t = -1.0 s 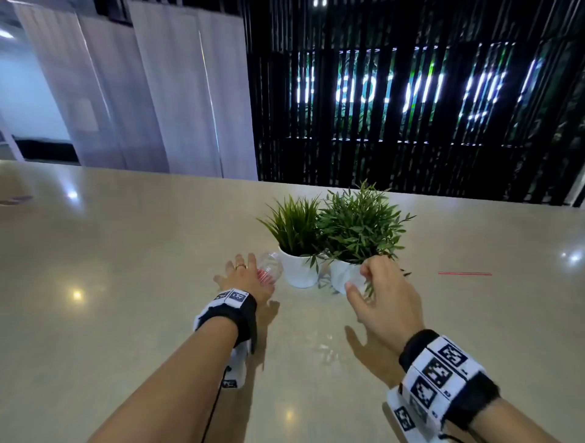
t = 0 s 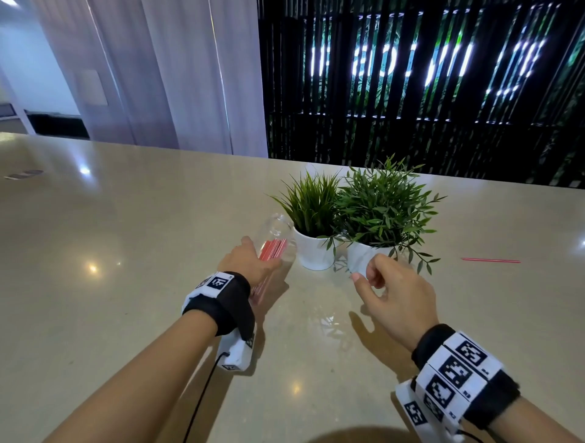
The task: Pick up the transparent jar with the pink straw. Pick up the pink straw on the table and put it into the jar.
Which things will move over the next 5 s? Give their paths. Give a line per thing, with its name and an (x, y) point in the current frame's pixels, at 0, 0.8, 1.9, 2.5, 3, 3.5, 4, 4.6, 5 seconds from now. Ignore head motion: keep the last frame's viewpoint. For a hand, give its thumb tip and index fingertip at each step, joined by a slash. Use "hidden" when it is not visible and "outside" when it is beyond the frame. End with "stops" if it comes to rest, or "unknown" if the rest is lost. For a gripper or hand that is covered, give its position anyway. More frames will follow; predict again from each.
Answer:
transparent jar with pink straws: (270, 256) (360, 225) (439, 248) (438, 255) (440, 257) (440, 260) (440, 256) (446, 254) (446, 255)
pink straw: (491, 260) (491, 260) (491, 260) (491, 260) (492, 264) (497, 264) (514, 224) (530, 151) (498, 169)
left hand: (282, 257)/(253, 247) (370, 225)/(348, 205) (449, 254)/(436, 237) (451, 262)/(430, 240) (450, 265)/(435, 247) (451, 267)/(433, 246) (455, 264)/(436, 241) (459, 263)/(443, 238) (456, 263)/(450, 240)
right hand: (356, 275)/(373, 287) (537, 237)/(542, 265) (511, 270)/(510, 254) (486, 273)/(486, 267) (492, 275)/(491, 274) (482, 268)/(474, 266) (488, 220)/(492, 221) (520, 132)/(524, 136) (470, 155)/(483, 153)

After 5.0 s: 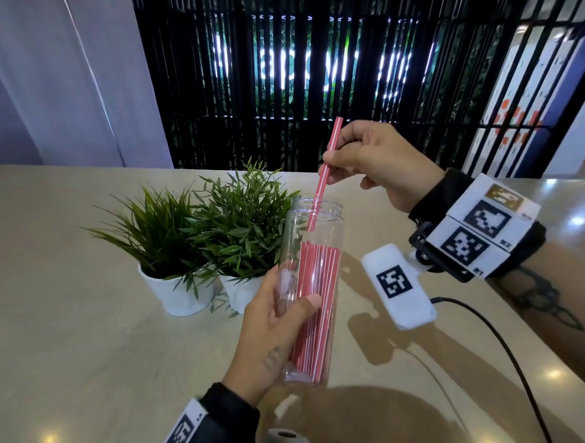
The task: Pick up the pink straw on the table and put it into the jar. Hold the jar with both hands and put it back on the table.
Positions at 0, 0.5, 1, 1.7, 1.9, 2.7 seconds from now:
transparent jar with pink straws: (309, 290) (311, 287) (310, 285) (348, 297) (363, 292) (353, 281)
pink straw: (324, 174) (331, 211) hidden hidden hidden hidden
left hand: (320, 301)/(316, 265) (325, 304)/(317, 263) (320, 297)/(315, 262) (366, 319)/(344, 255) (381, 317)/(348, 249) (370, 290)/(350, 252)
right hand: (325, 154)/(335, 150) (318, 189)/(325, 201) (349, 166)/(339, 170) (385, 257)/(354, 225) (393, 264)/(365, 248) (369, 271)/(372, 250)

